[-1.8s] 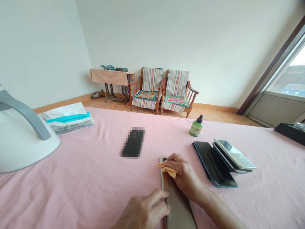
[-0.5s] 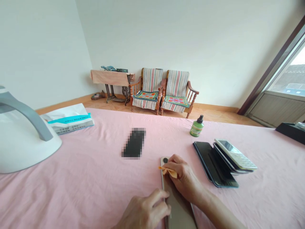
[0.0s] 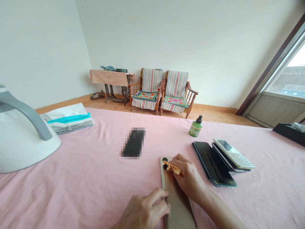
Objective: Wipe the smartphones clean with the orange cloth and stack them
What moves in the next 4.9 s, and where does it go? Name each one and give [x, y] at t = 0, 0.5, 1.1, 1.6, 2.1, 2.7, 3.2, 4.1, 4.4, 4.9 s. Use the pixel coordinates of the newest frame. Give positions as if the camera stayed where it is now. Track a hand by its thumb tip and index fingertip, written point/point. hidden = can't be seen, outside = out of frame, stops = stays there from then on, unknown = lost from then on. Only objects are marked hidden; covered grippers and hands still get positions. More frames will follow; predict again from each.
orange cloth: [173, 168] [168, 169] [166, 162] [166, 164] [167, 160] [167, 161] [169, 164] [173, 166] [173, 166] [168, 166]
left hand: outside/[168, 213] outside/[168, 212] [172, 226]/[168, 212] [172, 228]/[167, 212] [172, 226]/[168, 212] [171, 221]/[168, 212] outside/[168, 212] [173, 227]/[169, 213] [173, 227]/[168, 214] outside/[167, 213]
right hand: [174, 170]/[167, 173] [171, 168]/[164, 170] [172, 163]/[165, 168] [170, 164]/[162, 168] [170, 160]/[164, 164] [169, 161]/[162, 163] [173, 165]/[163, 169] [178, 168]/[172, 170] [177, 168]/[170, 171] [173, 168]/[167, 172]

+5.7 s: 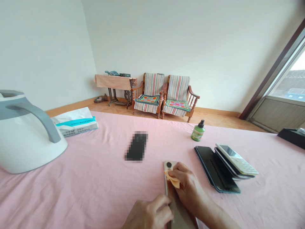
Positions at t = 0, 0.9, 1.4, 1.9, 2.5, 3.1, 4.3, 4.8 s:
orange cloth: [173, 179] [172, 169] [178, 170] [178, 167] [175, 172] [185, 194] [175, 173] [172, 175]
right hand: [174, 178]/[168, 184] [174, 170]/[166, 171] [180, 174]/[173, 176] [182, 171]/[173, 173] [178, 172]/[168, 171] [186, 190]/[182, 197] [176, 175]/[172, 178] [176, 176]/[170, 178]

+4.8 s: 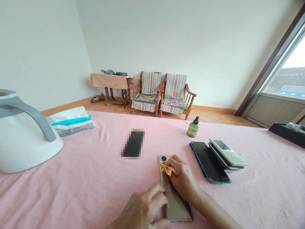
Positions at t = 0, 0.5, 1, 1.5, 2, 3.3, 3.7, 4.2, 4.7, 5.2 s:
orange cloth: [167, 169] [166, 167] [167, 158] [167, 160] [184, 200] [186, 226] [201, 203] [204, 193] [201, 188] [196, 203]
gold-backed smartphone: [173, 186] [173, 186] [173, 186] [173, 186] [173, 186] [173, 186] [173, 186] [180, 183] [188, 183] [187, 177]
left hand: outside/[168, 207] [161, 219]/[169, 201] [161, 219]/[168, 198] [159, 218]/[168, 199] [159, 215]/[168, 184] [157, 201]/[172, 202] [159, 210]/[170, 197] [166, 206]/[175, 196] [163, 194]/[174, 191] [160, 188]/[170, 179]
right hand: [172, 170]/[166, 172] [169, 165]/[166, 169] [171, 161]/[166, 163] [171, 161]/[166, 163] [183, 196]/[173, 205] [192, 221]/outside [197, 203]/[197, 205] [191, 193]/[196, 191] [192, 182]/[194, 183] [203, 201]/[192, 191]

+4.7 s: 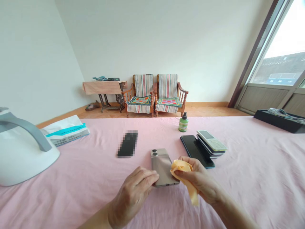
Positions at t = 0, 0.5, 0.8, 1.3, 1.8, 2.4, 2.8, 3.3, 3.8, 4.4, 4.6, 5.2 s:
orange cloth: [183, 173] [177, 185] [164, 189] [166, 190] [171, 188] [161, 157] [158, 163] [172, 163] [171, 164] [168, 167] [165, 170] [169, 182]
gold-backed smartphone: [163, 167] [160, 163] [160, 164] [158, 164] [158, 165] [157, 164] [156, 163] [155, 162] [155, 160] [159, 171] [166, 180] [168, 179]
left hand: [151, 184]/[160, 178] [148, 178]/[156, 169] [148, 180]/[155, 171] [149, 182]/[157, 173] [152, 187]/[160, 181] unknown
right hand: [174, 169]/[179, 170] [184, 183]/[172, 176] [175, 189]/[160, 182] [172, 185]/[161, 183] [178, 190]/[169, 187] [165, 159]/[161, 160] [164, 164]/[158, 166] [166, 159]/[168, 166] [165, 160]/[168, 167] [166, 166]/[165, 170] [167, 171]/[164, 174] [171, 180]/[167, 186]

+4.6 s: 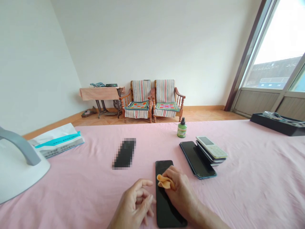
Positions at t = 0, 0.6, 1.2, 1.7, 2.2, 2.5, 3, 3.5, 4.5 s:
orange cloth: [165, 182] [170, 196] [177, 179] [170, 184] [171, 184] [171, 186] [211, 199] [214, 195] [211, 195]
gold-backed smartphone: [167, 193] [169, 192] [169, 192] [167, 193] [164, 194] [161, 196] [176, 166] [192, 157] [199, 156]
left hand: [154, 194]/[153, 187] outside/[159, 218] outside/[159, 185] [157, 216]/[160, 187] [157, 189]/[159, 194] [155, 185]/[152, 195] [168, 159]/[165, 167] [184, 154]/[183, 153] [196, 162]/[194, 160]
right hand: [167, 183]/[164, 186] [172, 194]/[168, 200] [171, 177]/[180, 188] [163, 183]/[169, 189] [161, 185]/[169, 189] [162, 185]/[169, 189] [202, 192]/[201, 198] stops

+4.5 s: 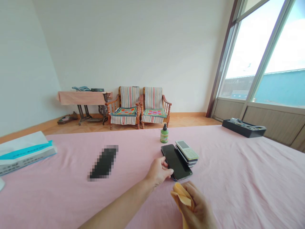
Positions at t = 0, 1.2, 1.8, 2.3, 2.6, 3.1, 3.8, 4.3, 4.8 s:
orange cloth: [182, 196] [182, 186] [181, 184] [177, 191] [163, 194] [154, 183] [153, 181] [153, 181] [152, 183]
black smartphone with smudges: [103, 163] [103, 163] [103, 163] [103, 163] [103, 163] [104, 163] [122, 176] [128, 180] [135, 203]
left hand: [174, 166]/[173, 164] [171, 164]/[171, 162] [169, 163]/[169, 159] [151, 161]/[150, 157] [106, 168]/[108, 158] [108, 172]/[97, 157] [119, 197]/[119, 169] [130, 174]/[128, 177] [136, 188]/[129, 195]
right hand: [175, 192]/[175, 198] [183, 188]/[179, 191] [182, 186]/[176, 185] [182, 197]/[173, 194] [172, 200]/[160, 197] [156, 184]/[151, 188] [157, 184]/[152, 188] [158, 184]/[151, 187] [155, 184]/[150, 187]

